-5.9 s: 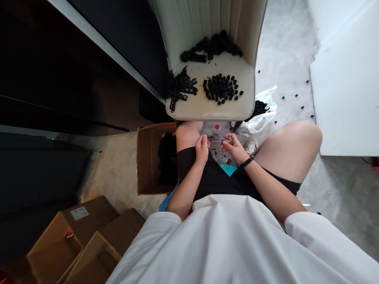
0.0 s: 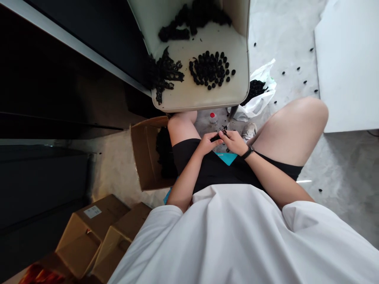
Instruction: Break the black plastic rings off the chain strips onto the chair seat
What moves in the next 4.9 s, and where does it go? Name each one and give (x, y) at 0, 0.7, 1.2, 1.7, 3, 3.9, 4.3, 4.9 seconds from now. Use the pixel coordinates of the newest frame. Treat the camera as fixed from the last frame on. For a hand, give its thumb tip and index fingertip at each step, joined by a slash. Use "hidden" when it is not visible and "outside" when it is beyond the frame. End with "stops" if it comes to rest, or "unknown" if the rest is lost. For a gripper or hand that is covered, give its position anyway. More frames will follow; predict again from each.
short black plastic chain strip: (217, 136) (222, 136) (223, 131) (222, 130) (229, 126) (232, 129) (231, 130) (228, 130)
small black plastic ring: hidden hidden hidden hidden (215, 134) (201, 85) (201, 86) hidden
left hand: (224, 141)/(223, 140) (222, 135)/(222, 139) (222, 135)/(223, 140) (221, 132)/(219, 135) (213, 133)/(216, 136) (202, 92)/(202, 85) (201, 94)/(203, 87) (211, 111)/(213, 109)
right hand: (218, 133)/(224, 142) (221, 137)/(222, 139) (217, 131)/(224, 140) (219, 129)/(224, 138) (231, 118)/(236, 127) (230, 120)/(234, 131) (229, 120)/(233, 131) (225, 122)/(229, 132)

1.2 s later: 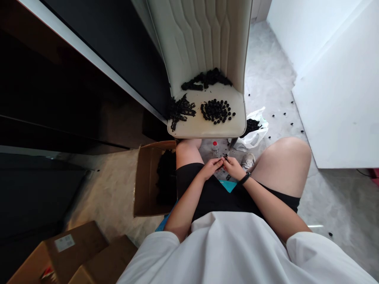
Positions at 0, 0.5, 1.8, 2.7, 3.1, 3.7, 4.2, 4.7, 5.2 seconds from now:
short black plastic chain strip: (224, 158) (223, 157) (230, 154) (232, 157) (231, 158) (228, 157) (222, 156) (220, 159) (220, 159)
small black plastic ring: hidden hidden (217, 160) (208, 120) (208, 121) hidden hidden hidden hidden
left hand: (223, 161)/(223, 166) (222, 158)/(220, 161) (216, 159)/(218, 162) (208, 125)/(209, 120) (208, 126)/(209, 121) (215, 140)/(216, 139) (223, 159)/(220, 161) (222, 161)/(218, 162) (221, 162)/(221, 163)
right hand: (219, 158)/(225, 166) (221, 156)/(225, 164) (232, 148)/(235, 156) (230, 149)/(234, 159) (229, 149)/(233, 159) (226, 151)/(229, 159) (224, 152)/(226, 159) (222, 154)/(223, 160) (218, 158)/(223, 166)

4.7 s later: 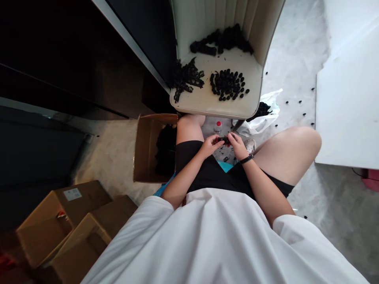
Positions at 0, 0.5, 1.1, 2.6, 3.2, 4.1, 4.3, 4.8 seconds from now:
short black plastic chain strip: (224, 140) (224, 139) (226, 142) (224, 141) (239, 137) (224, 146) (225, 139) (224, 139)
small black plastic ring: hidden hidden hidden hidden (214, 143) (216, 95) hidden hidden
left hand: (226, 142)/(221, 142) (225, 142)/(224, 144) (224, 143)/(222, 147) (217, 141)/(218, 143) (213, 142)/(216, 145) (215, 99)/(212, 91) (213, 112)/(214, 111) (223, 137)/(220, 139)
right hand: (227, 134)/(227, 141) (222, 138)/(226, 147) (222, 139)/(222, 150) (232, 135)/(234, 148) (238, 133)/(235, 144) (220, 141)/(223, 151) (224, 137)/(225, 145) (224, 135)/(226, 144)

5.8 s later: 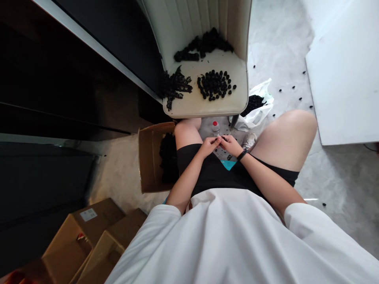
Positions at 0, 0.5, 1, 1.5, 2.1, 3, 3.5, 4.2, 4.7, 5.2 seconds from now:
short black plastic chain strip: (220, 138) (221, 141) (222, 138) (220, 139) (221, 140) (219, 145) (221, 144) (213, 119) hidden hidden
small black plastic ring: hidden hidden hidden hidden (202, 122) (208, 100) hidden hidden hidden hidden
left hand: (221, 140)/(219, 146) (220, 139)/(217, 144) (220, 137)/(216, 141) (216, 137)/(215, 145) (204, 122)/(202, 119) (207, 102)/(207, 102) (207, 111)/(206, 109) (225, 147)/(227, 145) (225, 150)/(226, 149) (229, 150)/(230, 148)
right hand: (217, 137)/(220, 147) (217, 138)/(221, 147) (219, 135)/(222, 146) (221, 133)/(224, 144) (217, 138)/(215, 142) (217, 146)/(214, 149) (214, 143)/(219, 148) (208, 121)/(208, 118) (211, 136)/(214, 142) (214, 128)/(215, 133)

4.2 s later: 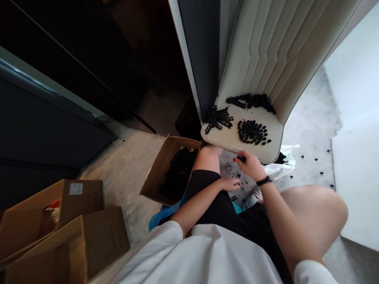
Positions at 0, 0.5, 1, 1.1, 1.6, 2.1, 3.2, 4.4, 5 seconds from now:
long black plastic chain strip: hidden hidden hidden hidden (238, 103) (256, 85) outside (304, 176) (274, 181)
left hand: (239, 187)/(241, 187) (238, 190)/(238, 189) (242, 192)/(242, 191) (243, 192)/(243, 191) (245, 187)/(246, 187) (244, 187)/(244, 187) (287, 172)/(310, 155) (274, 195)/(266, 199) (264, 202)/(263, 191)
right hand: (236, 158)/(236, 155) (233, 172)/(232, 178) (240, 167)/(237, 172) (240, 156)/(237, 160) (242, 109)/(244, 104) (261, 82)/(267, 79) outside outside/(361, 144) (305, 155)/(288, 166)

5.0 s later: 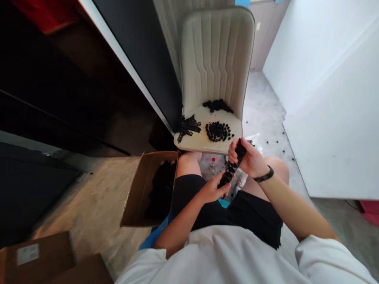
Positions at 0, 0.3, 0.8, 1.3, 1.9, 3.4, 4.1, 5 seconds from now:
long black plastic chain strip: (233, 164) (231, 166) (230, 171) (229, 171) (226, 170) (221, 171) (217, 176) (211, 184)
left hand: (232, 184)/(233, 177) (225, 184)/(226, 180) (223, 180)/(222, 185) (224, 174)/(224, 182) (217, 169)/(218, 175) (216, 168)/(216, 174) (211, 167)/(213, 171) (201, 170)/(201, 180)
right hand: (240, 137)/(236, 148) (239, 143)/(234, 150) (250, 145)/(243, 157) (239, 149)/(236, 160) (241, 151)/(237, 162) (226, 171)/(230, 174) (223, 175)/(220, 175) (242, 168)/(235, 172)

